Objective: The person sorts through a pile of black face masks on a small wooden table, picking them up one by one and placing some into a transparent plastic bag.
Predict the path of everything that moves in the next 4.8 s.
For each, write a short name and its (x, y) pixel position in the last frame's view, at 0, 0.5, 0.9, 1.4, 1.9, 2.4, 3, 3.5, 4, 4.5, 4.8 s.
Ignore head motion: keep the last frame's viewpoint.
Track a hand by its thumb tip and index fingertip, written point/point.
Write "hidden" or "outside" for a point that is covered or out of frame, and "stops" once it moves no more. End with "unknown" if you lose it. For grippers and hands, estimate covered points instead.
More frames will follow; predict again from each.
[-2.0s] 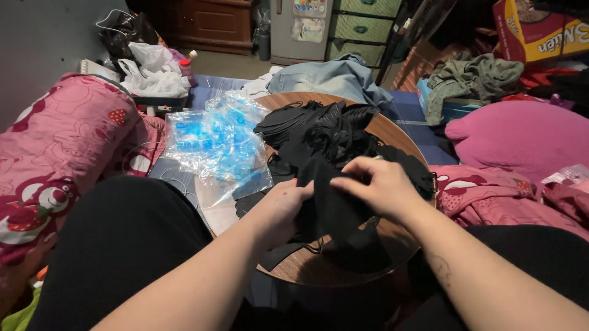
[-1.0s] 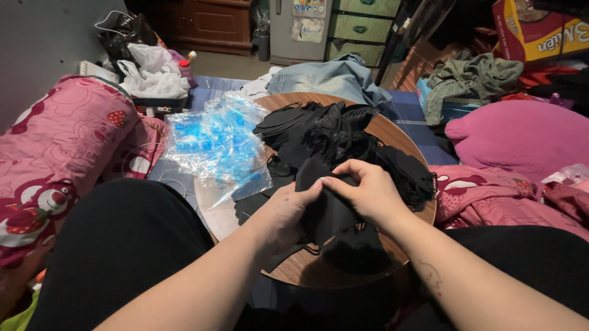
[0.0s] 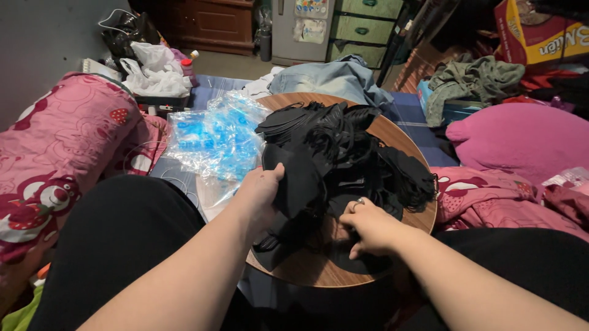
stack of black face masks: (296, 184) (305, 186) (321, 201) (332, 208) (321, 201) (303, 187) (303, 188) (306, 189) (322, 205) (334, 212) (333, 210)
black face mask: (357, 245) (340, 210) (341, 208) (343, 210) hidden hidden hidden hidden hidden hidden hidden
black face mask: hidden hidden hidden hidden (359, 209) (353, 203) (351, 197) (363, 165) (338, 209) stops
left hand: (291, 159)/(284, 169) (320, 167)/(308, 176) (344, 187)/(340, 198) (348, 193)/(342, 208) (330, 185)/(325, 196) (307, 166)/(302, 172) (304, 164)/(295, 172) (311, 165)/(303, 172) (346, 197)/(341, 197) (342, 162)/(350, 195) (361, 195)/(347, 194)
right hand: (352, 259)/(347, 234) (331, 185)/(338, 181) (323, 186)/(330, 181) (327, 189)/(338, 185) (345, 177)/(352, 181) (357, 215)/(367, 207) (351, 202)/(355, 203) (393, 134)/(391, 131) (328, 181)/(333, 169) (331, 176)/(338, 168) (330, 176)/(336, 168)

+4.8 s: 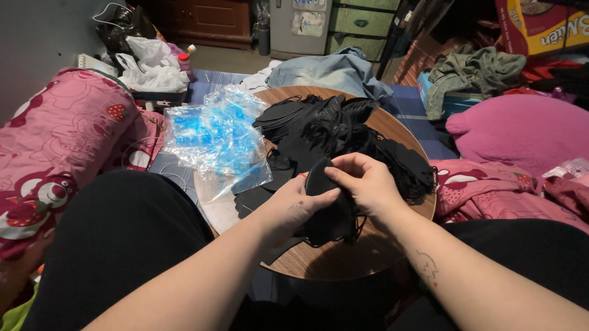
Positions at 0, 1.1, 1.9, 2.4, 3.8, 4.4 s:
stack of black face masks: (328, 204) (320, 200) (298, 182) (296, 180) (322, 203) (325, 196)
black face mask: hidden hidden (347, 189) (364, 183) (330, 201) (329, 198)
left hand: (354, 188)/(341, 188) (330, 174)/(328, 186) (296, 151)/(285, 161) (291, 152)/(280, 163) (321, 150)/(335, 181) (333, 170)/(325, 178)
right hand: (325, 170)/(331, 162) (317, 183)/(312, 161) (342, 203)/(356, 201) (386, 172)/(395, 171) (326, 168)/(333, 160) (327, 165)/(324, 163)

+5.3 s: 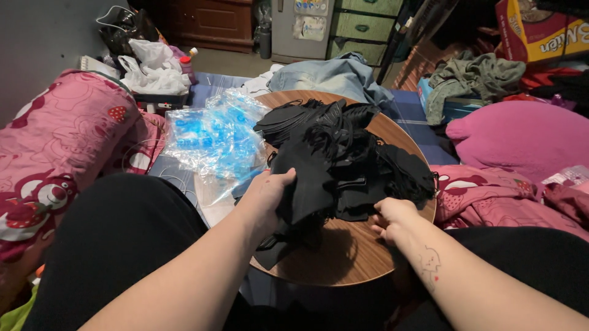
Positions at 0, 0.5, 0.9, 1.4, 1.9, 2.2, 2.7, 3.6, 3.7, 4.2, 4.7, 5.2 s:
stack of black face masks: (304, 186) (307, 188) (308, 187) (308, 189) (305, 187) (306, 189) (306, 195) (322, 204) (324, 206) (342, 205) stops
black face mask: (357, 199) (357, 199) (359, 192) (359, 189) (379, 166) (391, 180) (332, 210) (329, 208) hidden hidden hidden hidden
left hand: (299, 167)/(287, 173) (309, 166)/(294, 172) (311, 167)/(298, 172) (307, 169)/(296, 175) (307, 167)/(297, 174) (300, 173)/(290, 179) (336, 186)/(324, 188) (341, 179)/(333, 189) (336, 187)/(321, 187) (348, 184)/(346, 174) (349, 191)/(345, 174) (349, 190)/(343, 174)
right hand: (373, 206)/(378, 208) (354, 208)/(355, 212) (349, 202)/(348, 207) (370, 183)/(368, 184) (412, 143)/(416, 148) (406, 137)/(401, 145) (325, 183)/(321, 166) (323, 181)/(333, 165) (325, 183)/(328, 175) (341, 177)/(334, 178) stops

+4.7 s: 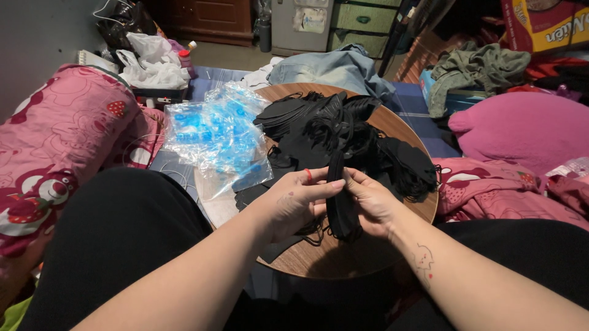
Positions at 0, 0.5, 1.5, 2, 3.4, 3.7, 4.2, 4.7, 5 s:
stack of black face masks: (341, 200) (341, 201) (324, 200) (298, 177) (296, 174) (296, 177) (317, 189) (332, 202) (334, 202)
black face mask: hidden hidden hidden (359, 201) (353, 198) (365, 191) (339, 199) (339, 204) (340, 204)
left hand: (348, 185)/(345, 168) (348, 184)/(343, 168) (338, 181)/(327, 188) (287, 150)/(278, 159) (284, 158)/(277, 165) (281, 160)/(276, 163) (340, 180)/(336, 176) (333, 167)/(336, 178) (332, 172)/(333, 184)
right hand: (341, 171)/(333, 171) (342, 172)/(334, 173) (323, 177)/(332, 178) (357, 211)/(381, 197) (366, 197)/(358, 192) (374, 156)/(376, 155) (328, 171)/(335, 165) (330, 175)/(341, 170) (330, 172)/(343, 172)

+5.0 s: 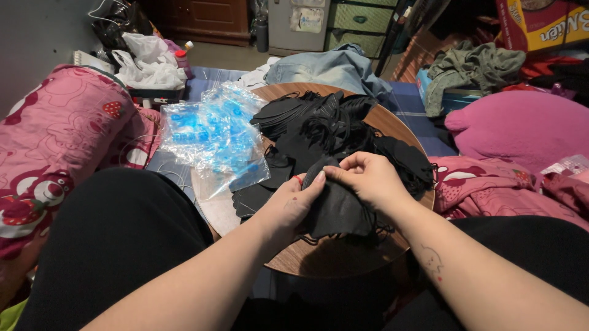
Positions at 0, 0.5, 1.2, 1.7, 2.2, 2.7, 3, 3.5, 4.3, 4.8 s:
stack of black face masks: (331, 202) (328, 198) (300, 175) (298, 176) (297, 176) (295, 175) (293, 175) (305, 189) (325, 200) (322, 197)
black face mask: hidden hidden (348, 202) (348, 202) (351, 203) (355, 200) (351, 195) (326, 197) stops
left hand: (328, 172)/(330, 184) (323, 168)/(325, 182) (280, 145)/(281, 159) (279, 149)/(276, 163) (277, 154)/(274, 167) (273, 155)/(270, 168) (273, 154)/(267, 167) (324, 162)/(323, 175) (320, 161)/(322, 182) (329, 177)/(323, 178)
right hand: (327, 172)/(340, 172) (328, 168)/(325, 165) (349, 229)/(353, 213) (344, 216)/(352, 209) (343, 226)/(348, 200) (349, 228)/(346, 206) (360, 187)/(360, 182) (323, 173)/(326, 169) (323, 178)/(330, 175) (321, 172)/(324, 172)

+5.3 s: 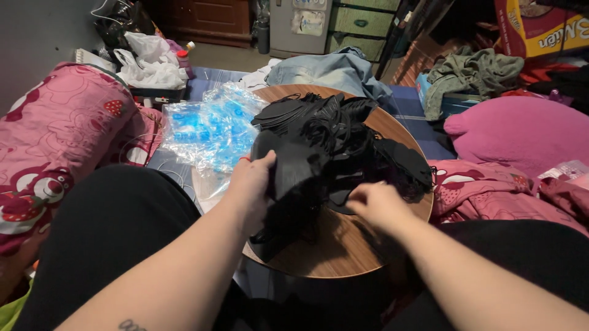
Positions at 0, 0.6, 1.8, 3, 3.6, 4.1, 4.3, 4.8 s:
stack of black face masks: (289, 171) (291, 173) (309, 188) (332, 200) (326, 191) (327, 191) (324, 194) (324, 197)
black face mask: (348, 197) (350, 193) (333, 197) (337, 202) hidden hidden hidden hidden
transparent plastic bag with blue print: (225, 156) (225, 156) (225, 156) (225, 156) (225, 156) (225, 156) (238, 158) (234, 152)
left hand: (275, 149)/(268, 156) (279, 151)/(270, 159) (330, 175)/(319, 176) (341, 185)/(329, 182) (341, 179)/(323, 176) (262, 186)/(253, 180) (264, 191)/(250, 188) (248, 187)/(247, 189)
right hand: (350, 205)/(349, 199) (343, 211)/(336, 187) (331, 167)/(343, 145) (330, 165)/(346, 159) (334, 173)/(332, 172) (337, 174)/(338, 178) (335, 177)/(336, 180) (332, 180)/(332, 187)

